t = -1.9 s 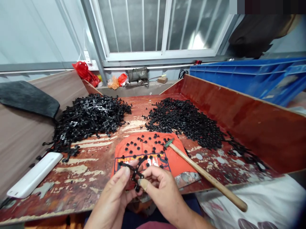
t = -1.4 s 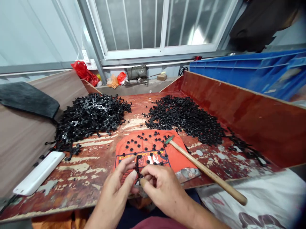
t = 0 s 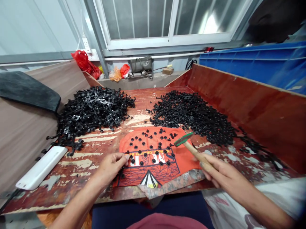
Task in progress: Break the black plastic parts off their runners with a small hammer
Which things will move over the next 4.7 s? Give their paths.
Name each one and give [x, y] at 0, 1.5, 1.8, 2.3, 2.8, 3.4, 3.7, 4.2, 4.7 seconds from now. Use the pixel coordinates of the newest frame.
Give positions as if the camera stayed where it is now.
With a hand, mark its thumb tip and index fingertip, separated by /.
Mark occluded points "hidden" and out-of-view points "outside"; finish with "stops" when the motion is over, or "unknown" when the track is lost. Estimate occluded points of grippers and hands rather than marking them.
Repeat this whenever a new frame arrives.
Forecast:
small hammer with wooden handle: hidden [160, 173] [159, 172] [128, 149] [126, 152] [149, 150] [162, 164] [163, 168] [157, 163]
black plastic runner with parts: [123, 168] [123, 168] [121, 171] [98, 166] [102, 176] [109, 165] [111, 164] [115, 162] [116, 158]
left hand: [130, 156]/[127, 167] [130, 161]/[127, 169] [127, 157]/[126, 161] [100, 161]/[95, 150] [100, 174]/[103, 171] [112, 162]/[112, 166] [121, 155]/[115, 163] [126, 153]/[118, 160] [127, 153]/[118, 158]

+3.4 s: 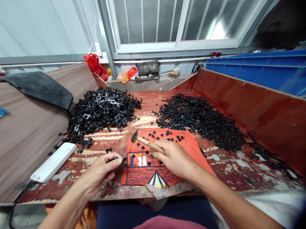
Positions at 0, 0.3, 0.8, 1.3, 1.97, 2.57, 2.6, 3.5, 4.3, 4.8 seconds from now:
small hammer with wooden handle: [159, 149] [171, 164] [171, 169] [167, 163] [165, 167] [172, 150] [173, 151] [181, 160] [159, 141] [154, 140]
black plastic runner with parts: [120, 162] [121, 162] [123, 160] [125, 156] [123, 158] [121, 148] [121, 148] [129, 144] [147, 148] [148, 156]
left hand: [123, 160]/[122, 164] [131, 154]/[124, 162] [135, 152]/[126, 158] [136, 152]/[127, 156] [135, 151]/[127, 158] [128, 144]/[124, 147] [129, 143]/[124, 146] [139, 136]/[131, 141] [156, 148]/[153, 143] [152, 151]/[150, 148]
right hand: [154, 153]/[153, 155] [168, 169]/[168, 173] [168, 172]/[166, 175] [159, 161]/[149, 150] [158, 163]/[148, 151] [169, 150]/[161, 133] [170, 151]/[162, 134] [180, 160]/[171, 146] [152, 145]/[149, 143] [146, 144]/[147, 145]

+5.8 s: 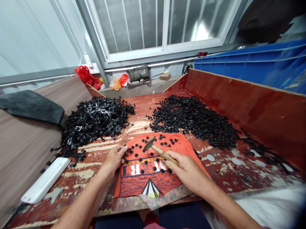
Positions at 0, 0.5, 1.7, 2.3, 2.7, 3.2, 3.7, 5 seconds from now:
small hammer with wooden handle: [170, 160] [163, 157] [155, 156] [156, 162] [157, 161] [153, 155] [154, 158] [175, 162]
black plastic runner with parts: [124, 156] [123, 156] [123, 157] [122, 157] [123, 152] [122, 156] [122, 158] [123, 139]
left hand: [130, 145]/[126, 152] [129, 146]/[126, 151] [129, 147]/[128, 152] [123, 146]/[123, 150] [127, 148]/[126, 150] [131, 149]/[127, 155] [131, 149]/[127, 155] [135, 142]/[127, 142]
right hand: [166, 161]/[163, 163] [158, 156]/[150, 146] [150, 155]/[141, 142] [147, 157]/[140, 146] [147, 157]/[140, 147] [148, 153]/[140, 140] [144, 156]/[138, 147] [172, 159]/[162, 146]

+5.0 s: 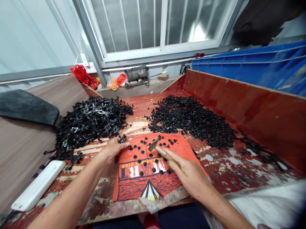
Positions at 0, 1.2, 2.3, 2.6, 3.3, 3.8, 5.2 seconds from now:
small hammer with wooden handle: [175, 163] [166, 159] [157, 156] [157, 153] [157, 150] [164, 156] [171, 162]
black plastic runner with parts: [121, 141] [121, 141] [121, 141] [120, 141] [120, 140] [120, 140] [123, 148]
left hand: [133, 144]/[125, 143] [131, 143]/[124, 142] [130, 143]/[125, 142] [130, 144]/[125, 141] [130, 143]/[125, 140] [131, 142]/[123, 141] [136, 150]/[128, 148]
right hand: [171, 160]/[161, 147] [159, 154]/[149, 143] [147, 152]/[140, 145] [147, 148]/[140, 140] [148, 147]/[141, 136] [155, 150]/[148, 140] [162, 155]/[154, 144]

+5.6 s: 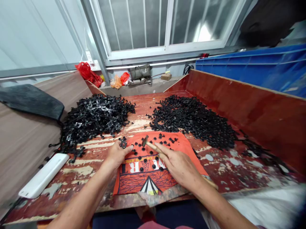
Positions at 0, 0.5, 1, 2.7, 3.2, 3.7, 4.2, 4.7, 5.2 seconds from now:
small hammer with wooden handle: [171, 160] [169, 162] [165, 161] [196, 174] [194, 172] [192, 165] [183, 161] [172, 150] [157, 143]
black plastic runner with parts: [123, 144] [124, 144] [123, 145] [159, 125] [153, 121] [121, 146] [125, 152] stops
left hand: [135, 146]/[128, 145] [134, 147]/[127, 146] [135, 147]/[127, 146] [161, 125]/[161, 124] [157, 117]/[153, 116] [124, 135]/[125, 145] [129, 142]/[128, 152] stops
right hand: [162, 154]/[154, 143] [158, 156]/[150, 145] [155, 157]/[145, 145] [196, 173]/[185, 160] [195, 171]/[183, 160] [190, 162]/[180, 154] [179, 157]/[170, 149] [165, 146]/[156, 137] [148, 142]/[140, 132]

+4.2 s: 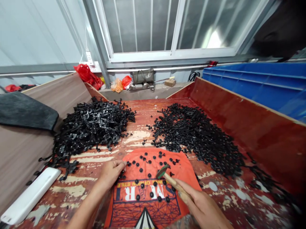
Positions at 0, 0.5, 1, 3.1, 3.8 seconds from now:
small hammer with wooden handle: [185, 195] [174, 182] [156, 170] [167, 178] [165, 179]
right hand: [180, 190]/[171, 176] [166, 175]/[156, 162] [147, 167]/[139, 153] [160, 171]/[151, 158] [156, 172]/[148, 160]

